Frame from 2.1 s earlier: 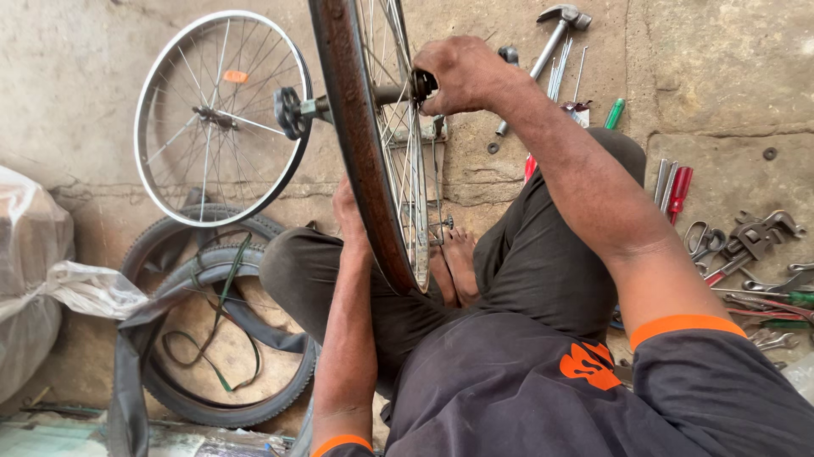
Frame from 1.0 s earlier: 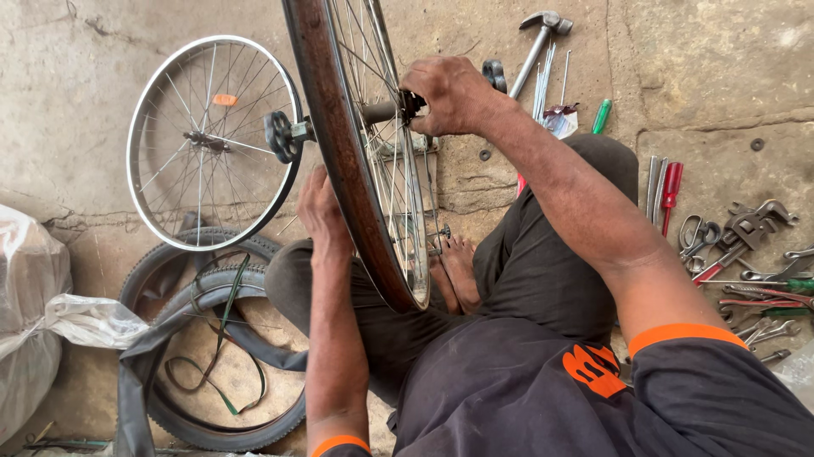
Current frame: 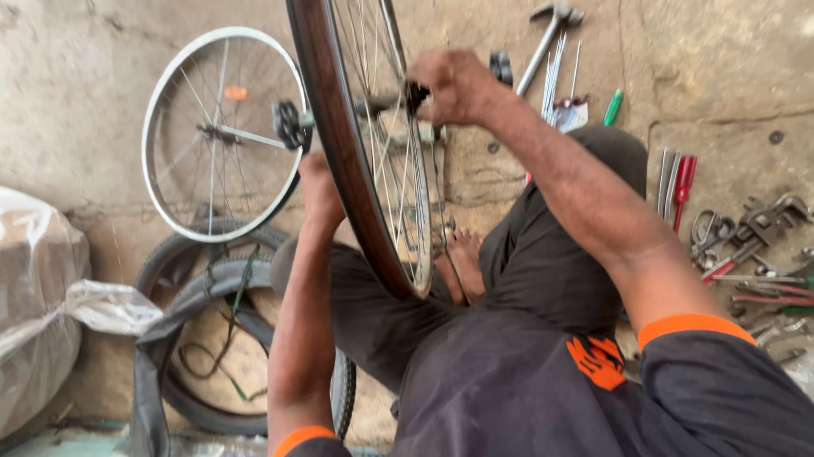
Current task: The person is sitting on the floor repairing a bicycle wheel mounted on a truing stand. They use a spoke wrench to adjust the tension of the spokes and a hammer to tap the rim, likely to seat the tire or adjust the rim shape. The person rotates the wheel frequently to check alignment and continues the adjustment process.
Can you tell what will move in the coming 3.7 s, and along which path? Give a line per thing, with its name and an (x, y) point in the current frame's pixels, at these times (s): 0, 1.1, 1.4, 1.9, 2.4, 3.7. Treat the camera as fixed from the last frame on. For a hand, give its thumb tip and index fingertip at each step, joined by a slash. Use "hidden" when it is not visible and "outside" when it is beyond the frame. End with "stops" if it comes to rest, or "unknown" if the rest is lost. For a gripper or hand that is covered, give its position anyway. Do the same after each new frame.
rusty bicycle wheel: (362, 117) (363, 120) (368, 119) (371, 119) (364, 117) (339, 107)
shiny silver spoke: hidden hidden (395, 113) (313, 171) (391, 110) hidden
left hand: (349, 160)/(351, 167) (348, 146)/(345, 154) (346, 148)/(342, 140) (365, 136)/(360, 145) (343, 163)/(342, 158) (420, 229)/(417, 209)
right hand: (415, 97)/(425, 91) (415, 110)/(432, 100) (418, 118)/(436, 107) (418, 118)/(428, 102) (418, 113)/(426, 96) (658, 138)/(659, 122)

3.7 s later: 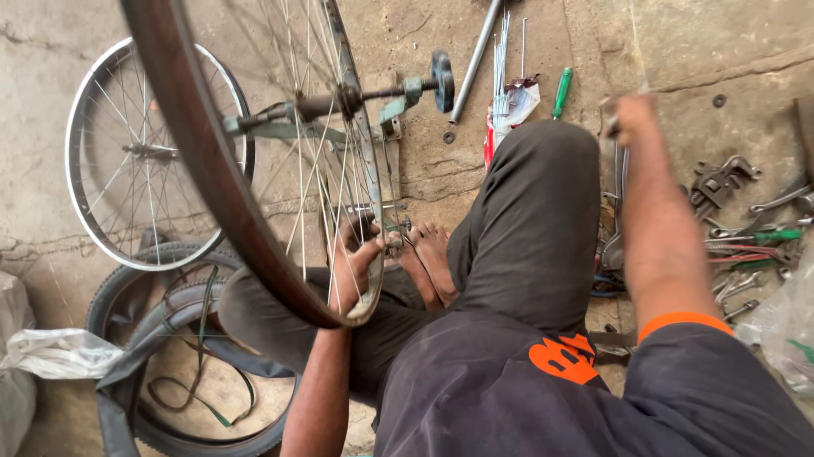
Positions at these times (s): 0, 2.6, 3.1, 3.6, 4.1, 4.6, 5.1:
rusty bicycle wheel: (273, 121) (273, 137) (270, 132) (265, 130) (281, 130) (291, 129) (283, 128)
thin dull metal spoke: (637, 48) (615, 73) stops
round metal spoke wrench: (612, 127) hidden hidden hidden (478, 36) (463, 32) hidden
left hand: (379, 241)/(374, 218) (377, 202)/(353, 187) (375, 200)/(350, 185) (373, 200)/(349, 186) (369, 196)/(348, 184) (369, 193)/(353, 185) (345, 196)/(320, 185)
right hand: (608, 115)/(608, 99) outside unknown

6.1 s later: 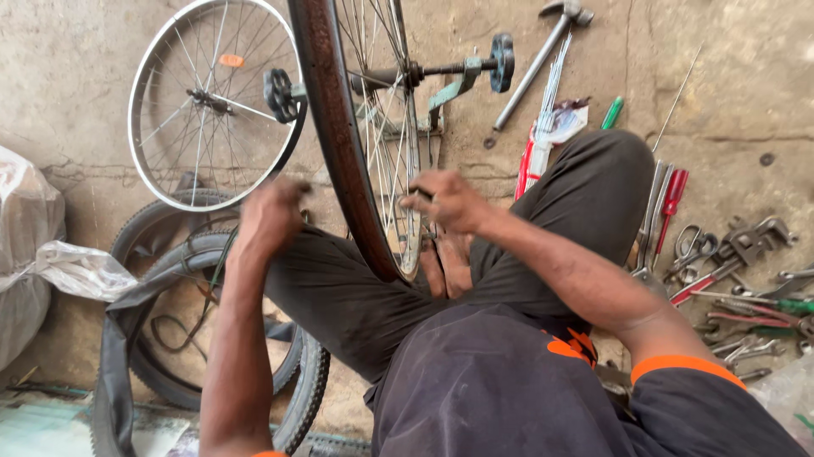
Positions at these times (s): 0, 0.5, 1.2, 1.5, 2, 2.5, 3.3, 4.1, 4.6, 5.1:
rusty bicycle wheel: (356, 95) (370, 101) (367, 145) (358, 143) (357, 134) (349, 129) (352, 129) (366, 136) (361, 135) (356, 132)
left hand: (292, 200)/(308, 193) (377, 164)/(389, 170) (397, 167)/(388, 153) (396, 167)/(386, 154) (384, 182)/(392, 177) (404, 191)/(405, 179) (379, 170)/(386, 170) (404, 169)/(413, 174) (408, 162)/(412, 164) (379, 185)/(388, 180)
right hand: (406, 201)/(419, 204) (409, 204)/(418, 202) (415, 230)/(414, 205) (412, 237)/(410, 226) (406, 239)/(419, 230) (421, 191)/(418, 183) (400, 197)/(406, 192) (408, 199)/(417, 183) (425, 203)/(426, 197) (426, 192)/(425, 180)

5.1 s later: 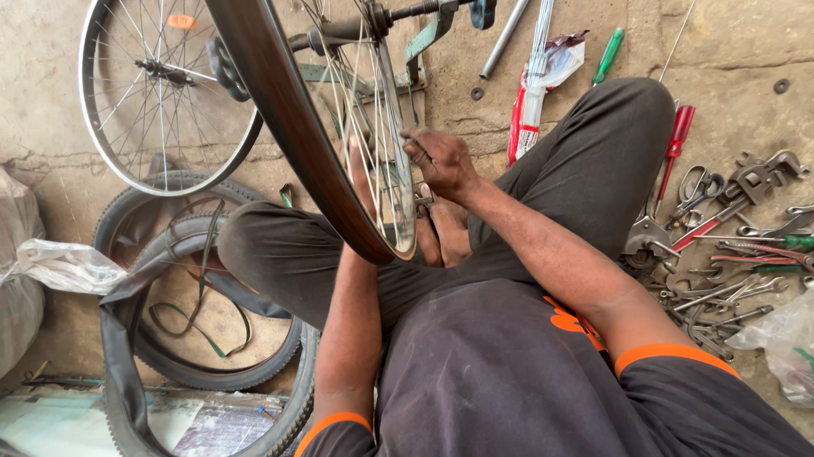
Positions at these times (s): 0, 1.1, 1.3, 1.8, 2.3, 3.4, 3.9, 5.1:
rusty bicycle wheel: (320, 86) (326, 122) (329, 122) (324, 138) (285, 156) (309, 162) (308, 138) (294, 6)
shiny silver spoke: hidden (385, 141) (386, 141) (389, 146) (382, 150) (386, 164) (380, 157) hidden
left hand: (352, 146)/(362, 139) (403, 186)/(408, 184) (402, 190)/(406, 182) (399, 189)/(405, 178) (365, 186)/(371, 182) (381, 192)/(377, 185) (375, 252)/(383, 235) (313, 174)/(316, 178)
right hand: (404, 150)/(402, 137) (383, 168)/(394, 162) (384, 170)/(395, 162) (394, 177)/(397, 167) (395, 192)/(393, 176) (395, 215)/(385, 201) (381, 215)/(379, 199) outside

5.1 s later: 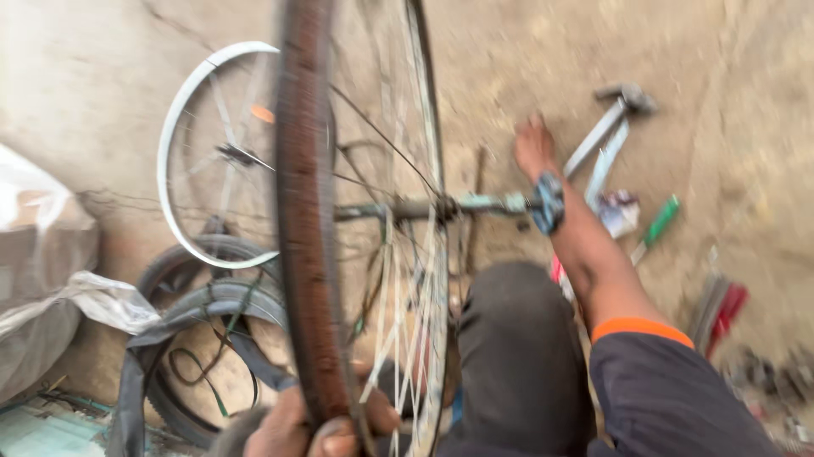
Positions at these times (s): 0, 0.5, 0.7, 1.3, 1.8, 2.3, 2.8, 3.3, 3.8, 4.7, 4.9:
rusty bicycle wheel: (359, 209) (367, 311) (345, 376) outside outside outside outside outside outside outside outside
round metal spoke wrench: hidden hidden hidden hidden hidden hidden hidden hidden (527, 342) (479, 412) (503, 401)
left hand: (343, 411)/(347, 371) outside/(401, 409) outside (212, 456)/outside (253, 405)/(358, 420) (263, 413)/(348, 413) (287, 429)/(333, 418) outside/(330, 435) outside outside outside
right hand: (520, 130)/(518, 127) (514, 197)/(517, 200) (583, 221)/(585, 223) outside outside outside outside outside (524, 325)/(520, 308) (519, 438)/(489, 400) (482, 412)/(496, 409)

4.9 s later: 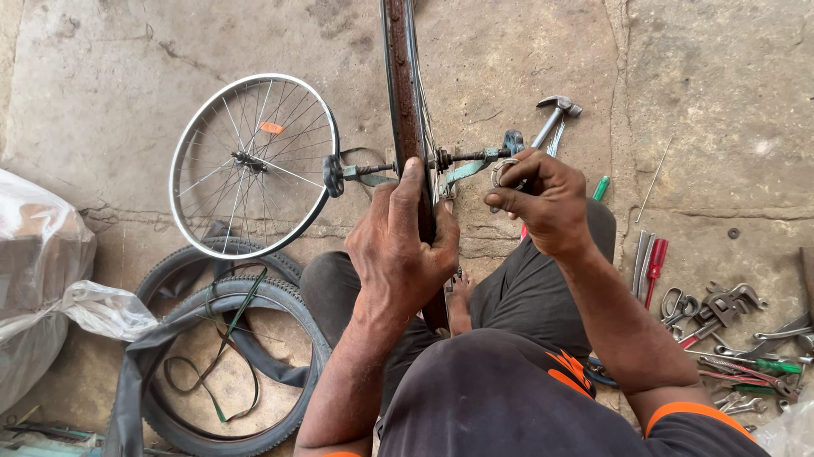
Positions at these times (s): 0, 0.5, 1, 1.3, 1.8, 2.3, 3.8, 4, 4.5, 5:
round metal spoke wrench: (504, 176) (483, 171) (430, 152) (428, 153) hidden hidden hidden hidden hidden hidden
left hand: (439, 209)/(411, 159) (439, 210)/(412, 161) (433, 191)/(404, 149) (432, 186)/(399, 150) (442, 184)/(404, 155) (443, 195)/(405, 167) (445, 195)/(410, 174) (444, 199)/(413, 177) (432, 193)/(403, 164) (399, 189)/(392, 155)
right hand: (492, 191)/(500, 183) (499, 175)/(492, 150) (429, 157)/(430, 142) (432, 159)/(419, 141) (395, 157)/(399, 145) (411, 164)/(415, 149) (406, 178)/(398, 170) (439, 189)/(412, 173) (409, 181)/(401, 180) (410, 202)/(414, 186)

